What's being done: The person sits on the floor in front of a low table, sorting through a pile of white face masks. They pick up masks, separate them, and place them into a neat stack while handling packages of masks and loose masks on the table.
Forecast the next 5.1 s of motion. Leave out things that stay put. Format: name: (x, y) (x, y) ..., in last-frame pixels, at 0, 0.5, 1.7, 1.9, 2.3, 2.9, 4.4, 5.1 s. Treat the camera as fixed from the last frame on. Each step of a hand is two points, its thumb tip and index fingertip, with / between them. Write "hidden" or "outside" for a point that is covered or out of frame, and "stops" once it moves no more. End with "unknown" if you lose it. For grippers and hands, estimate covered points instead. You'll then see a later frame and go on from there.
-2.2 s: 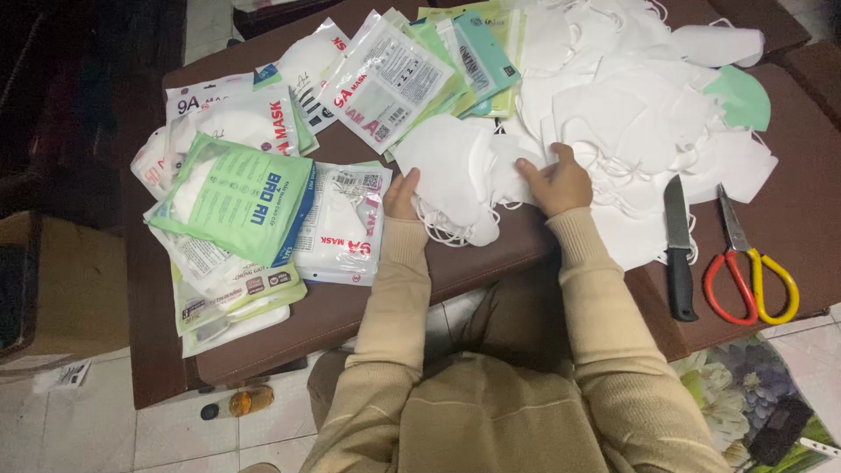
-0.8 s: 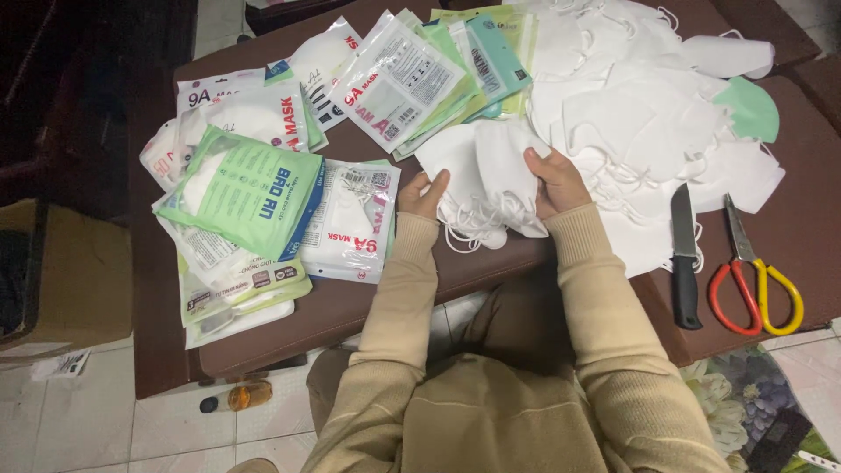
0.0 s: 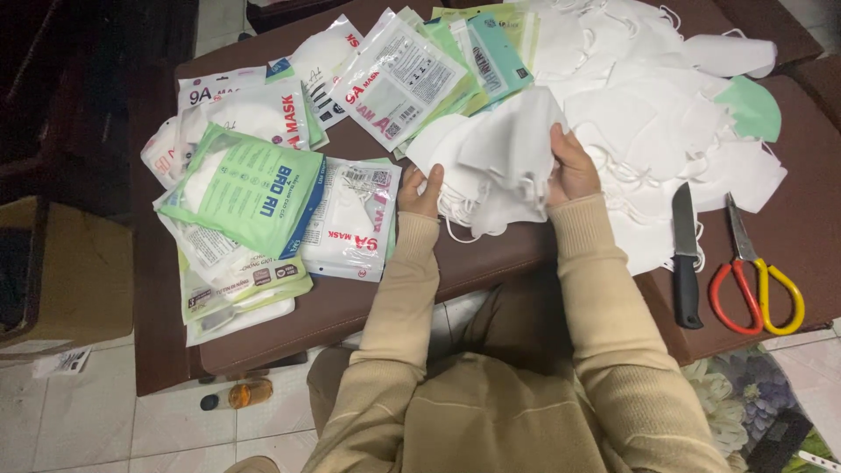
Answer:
stack of white face masks: (451, 168) (460, 165) (434, 145) (428, 131) (434, 163) (453, 161) (469, 162) (473, 172)
bunch of white face masks: (515, 151) (543, 118) (483, 182) (486, 176) (504, 136) (493, 148) hidden hidden
left hand: (441, 164)/(441, 164) (442, 169)/(436, 186) (437, 165)/(424, 144) (436, 164)/(418, 144) (435, 165)/(409, 145) (436, 142)/(422, 130) (443, 162)/(442, 150) (449, 165)/(445, 162)
right hand: (552, 124)/(538, 107) (583, 86)/(571, 66) (470, 123)/(464, 121) (480, 107)/(474, 108) (526, 95)/(520, 81) (524, 118)/(523, 113) (608, 132)/(660, 109) (513, 145)/(523, 135)

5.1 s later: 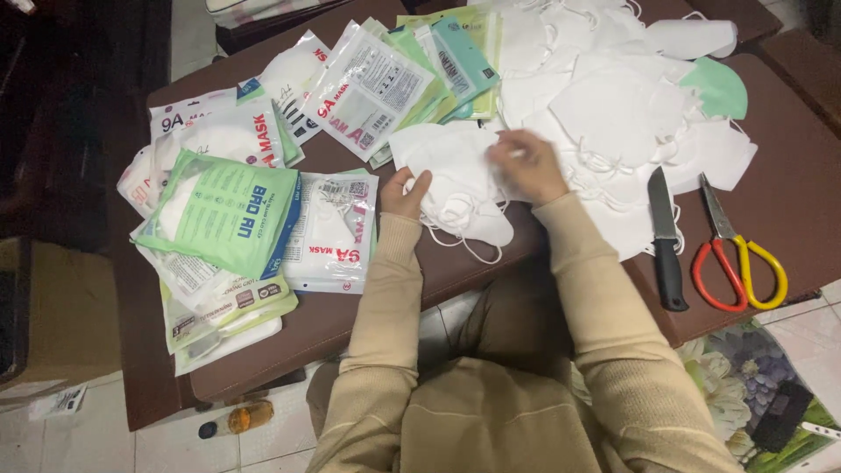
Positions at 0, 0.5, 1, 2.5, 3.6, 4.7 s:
stack of white face masks: (451, 177) (448, 173) (447, 173) (448, 173) (436, 166) (450, 174)
white face mask: (598, 105) (598, 116) (529, 96) (447, 162) hidden hidden
white face mask: hidden hidden hidden hidden (556, 136) (540, 108)
left hand: (427, 173)/(423, 170) (428, 175)/(424, 163) (411, 161)/(425, 161) (433, 170)/(426, 164) (416, 167)/(422, 166) (423, 169)/(425, 162)
right hand: (487, 148)/(497, 137) (615, 138)/(636, 126) (561, 116)/(564, 110) (480, 162)/(489, 152) (458, 173)/(453, 149) (572, 100)/(576, 83)

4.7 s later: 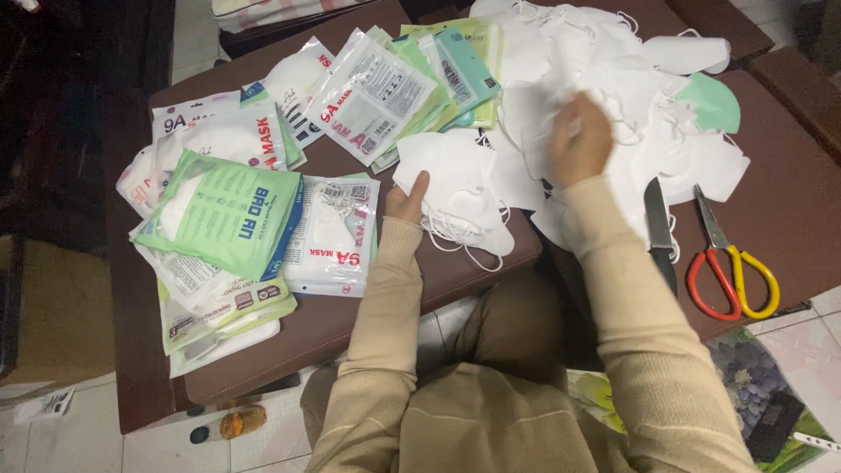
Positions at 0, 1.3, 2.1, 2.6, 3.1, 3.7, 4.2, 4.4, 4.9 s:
stack of white face masks: (451, 180) (451, 165) (472, 151) (462, 147) (462, 144) (463, 142) (461, 140) (451, 141) (388, 126)
white face mask: (539, 118) (459, 149) hidden hidden hidden hidden hidden hidden hidden
white face mask: hidden hidden (549, 144) (470, 123) (467, 123) hidden hidden hidden hidden
white face mask: hidden hidden hidden hidden (548, 109) (544, 109) (537, 102) (475, 123) (378, 110)
left hand: (425, 175)/(426, 168) (434, 167)/(418, 148) (451, 141)/(444, 125) (486, 181)/(452, 133) (439, 136)/(431, 126) (439, 141)/(440, 126) (479, 156)/(453, 120) (489, 181)/(462, 126) (360, 126)/(362, 130)
right hand: (569, 111)/(573, 95) (466, 177)/(460, 152) (554, 153)/(556, 148) (491, 142)/(483, 124) (555, 158)/(568, 122) (564, 153)/(569, 134) (553, 127)/(550, 120) (495, 145)/(495, 142) (461, 184)/(489, 134)

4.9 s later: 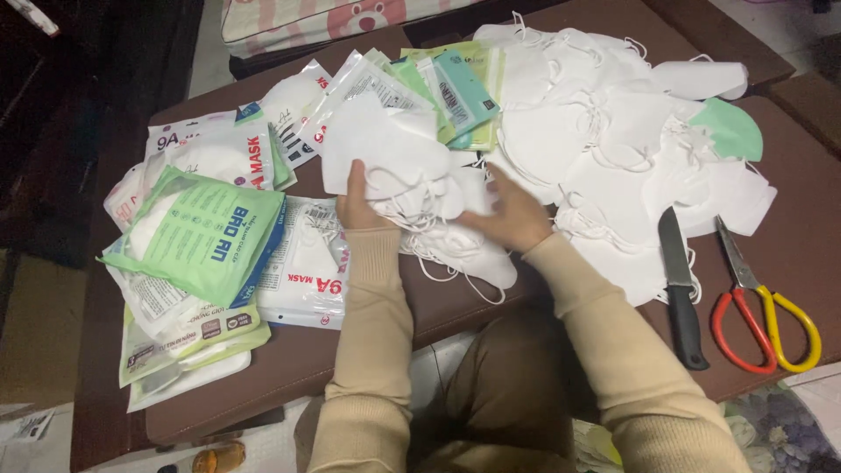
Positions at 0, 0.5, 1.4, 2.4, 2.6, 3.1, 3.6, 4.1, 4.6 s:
stack of white face masks: (388, 158) (388, 162) (391, 159) (475, 163) (485, 153) (496, 163) (483, 155) stops
white face mask: hidden hidden hidden hidden (615, 126) (603, 127) (502, 146) (494, 144) hidden
left hand: (359, 157)/(363, 161) (346, 162)/(351, 163) (361, 160)/(362, 161) (474, 170)/(465, 171) (479, 149)/(471, 152) (485, 155)/(477, 152) (477, 152)/(473, 152) (467, 147)/(465, 149) (468, 147)/(464, 152)
right hand: (459, 217)/(489, 167) (440, 236)/(463, 180) (440, 233)/(450, 178) (487, 170)/(491, 176) (526, 143)/(544, 134) (615, 147)/(624, 143) (487, 179)/(495, 163) (584, 156)/(588, 153) (589, 152)/(594, 149)

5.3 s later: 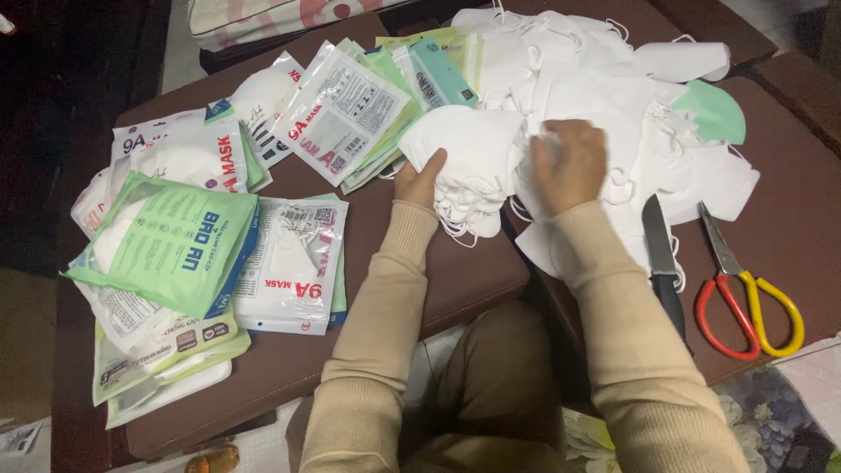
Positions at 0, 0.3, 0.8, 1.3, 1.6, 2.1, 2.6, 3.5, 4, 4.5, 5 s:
white face mask: hidden (567, 139) (499, 138) (465, 142) hidden hidden hidden hidden hidden hidden hidden
white face mask: hidden hidden hidden hidden (572, 140) (469, 141) (462, 154) hidden hidden hidden hidden
white face mask: hidden hidden hidden hidden hidden hidden hidden hidden (576, 111) (569, 99) (452, 147)
left hand: (446, 148)/(440, 144) (448, 147)/(439, 142) (447, 133)/(452, 135) (449, 152)/(443, 156) (453, 153)/(438, 144) (443, 158)/(418, 128) (434, 160)/(416, 125) (449, 148)/(449, 146) (445, 153)/(445, 156) (447, 152)/(447, 155) (442, 143)/(437, 149)
right hand: (535, 141)/(543, 127) (567, 156)/(576, 142) (472, 166)/(474, 148) (535, 184)/(562, 135) (580, 169)/(575, 149) (469, 174)/(465, 160) (472, 173)/(465, 163) (543, 133)/(541, 119) (541, 157)/(557, 129) (588, 140)/(583, 122) (472, 196)/(460, 186)

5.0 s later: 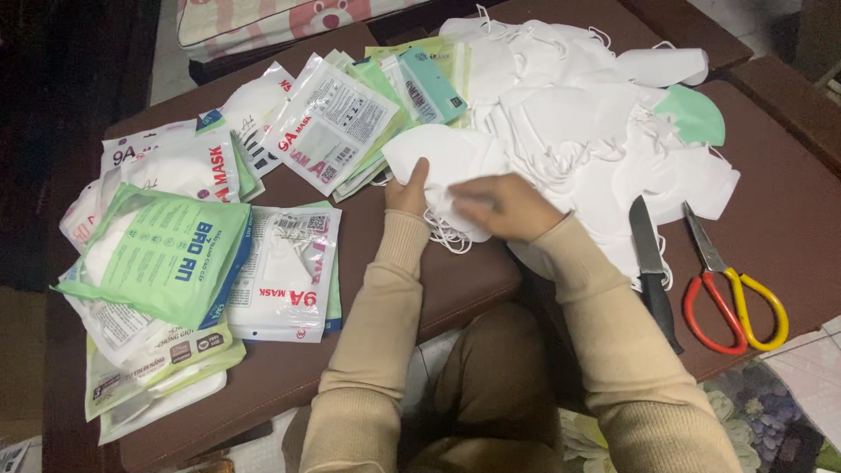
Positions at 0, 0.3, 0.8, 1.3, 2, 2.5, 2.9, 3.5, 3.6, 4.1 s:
white face mask: hidden (555, 118) (529, 118) (448, 157) hidden hidden hidden hidden hidden hidden
white face mask: hidden hidden hidden hidden (525, 116) (448, 143) (444, 150) hidden hidden hidden
white face mask: hidden hidden hidden hidden hidden (509, 132) (518, 132) (491, 134) (460, 154) (453, 162)
left hand: (431, 151)/(426, 157) (436, 158)/(428, 161) (436, 157)/(430, 159) (438, 162)/(432, 162) (429, 156)/(427, 163) (448, 155)/(436, 150) (433, 157)/(426, 153) (413, 145)/(419, 149) (437, 154)/(422, 149) (435, 172)/(430, 149)
right hand: (461, 203)/(449, 194) (535, 157)/(551, 135) (539, 134)/(537, 128) (498, 154)/(495, 143) (528, 133)/(535, 134) (440, 191)/(443, 186) (516, 156)/(556, 123) (510, 143)/(519, 142) (486, 156)/(495, 150) (520, 168)/(534, 151)

